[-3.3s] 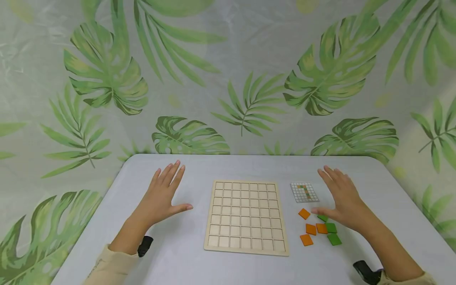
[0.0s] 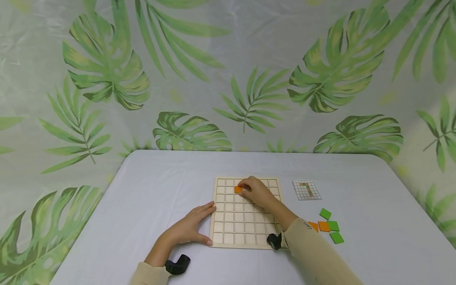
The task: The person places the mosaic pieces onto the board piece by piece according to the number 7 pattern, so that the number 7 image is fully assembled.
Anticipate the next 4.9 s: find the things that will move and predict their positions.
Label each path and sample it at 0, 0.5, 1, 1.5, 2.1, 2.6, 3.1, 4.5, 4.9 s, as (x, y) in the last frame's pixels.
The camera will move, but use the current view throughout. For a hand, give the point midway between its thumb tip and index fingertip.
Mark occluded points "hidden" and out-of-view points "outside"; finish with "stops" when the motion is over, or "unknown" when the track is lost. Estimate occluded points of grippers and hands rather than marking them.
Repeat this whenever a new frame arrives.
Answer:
green square tile: (326, 214) (326, 214) (326, 214) (326, 214) (324, 213) (318, 200) (285, 181) (247, 189) (247, 189)
right hand: (241, 190) (248, 184) (289, 190) (319, 203) (326, 212) (321, 200) (288, 181) (249, 190) (251, 185)

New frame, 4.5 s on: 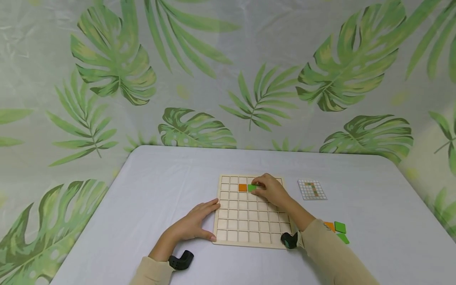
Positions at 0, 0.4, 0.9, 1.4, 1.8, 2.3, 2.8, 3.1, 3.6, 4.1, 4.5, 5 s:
orange square tile: (313, 238) (313, 238) (313, 238) (313, 238) (313, 237) (307, 222) (279, 190) (267, 182) (261, 188) stops
right hand: (254, 188) (256, 183) (285, 188) (307, 217) (312, 236) (307, 221) (281, 190) (269, 183) (263, 187) (264, 184) (285, 186) (324, 205)

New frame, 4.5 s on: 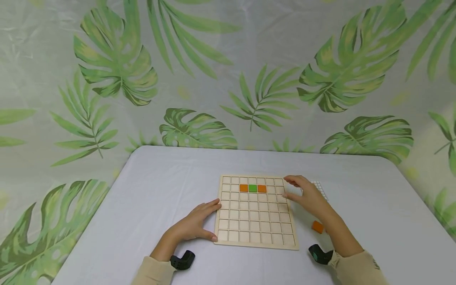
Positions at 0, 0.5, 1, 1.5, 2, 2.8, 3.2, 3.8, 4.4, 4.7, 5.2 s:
green square tile: (342, 227) (342, 227) (341, 227) (340, 221) (318, 198) (266, 197) stops
orange square tile: (318, 227) (318, 227) (318, 227) (318, 227) (318, 227) (318, 227) (318, 227) (318, 227) (318, 227) (318, 226) (309, 214)
right hand: (286, 186) (325, 206) (338, 222) (337, 219) (318, 198) (266, 196) (265, 196) (270, 194) (312, 215) (317, 225) (310, 213)

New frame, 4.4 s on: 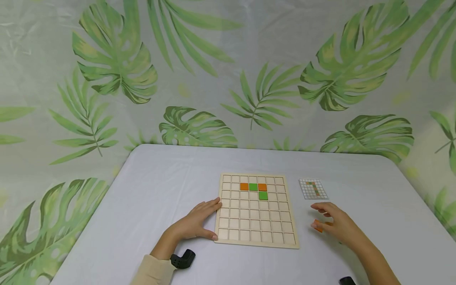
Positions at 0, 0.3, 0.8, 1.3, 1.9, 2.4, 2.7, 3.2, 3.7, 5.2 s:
orange square tile: (318, 227) (318, 225) (309, 213) (276, 203) (264, 205) stops
green square tile: (344, 237) (344, 237) (344, 237) (344, 237) (344, 237) (344, 237) (344, 237) (344, 237) (341, 241) (267, 214)
right hand: (312, 214) (317, 224) (310, 212) (278, 202) (266, 204) (281, 202) (308, 211) (339, 235) (341, 241) (269, 213)

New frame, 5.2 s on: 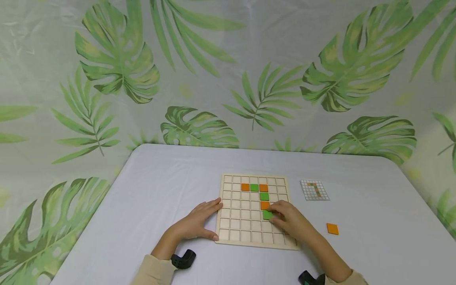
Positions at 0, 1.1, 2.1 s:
orange square tile: (333, 229) (333, 229) (319, 219)
right hand: (271, 214) (316, 218) (320, 218)

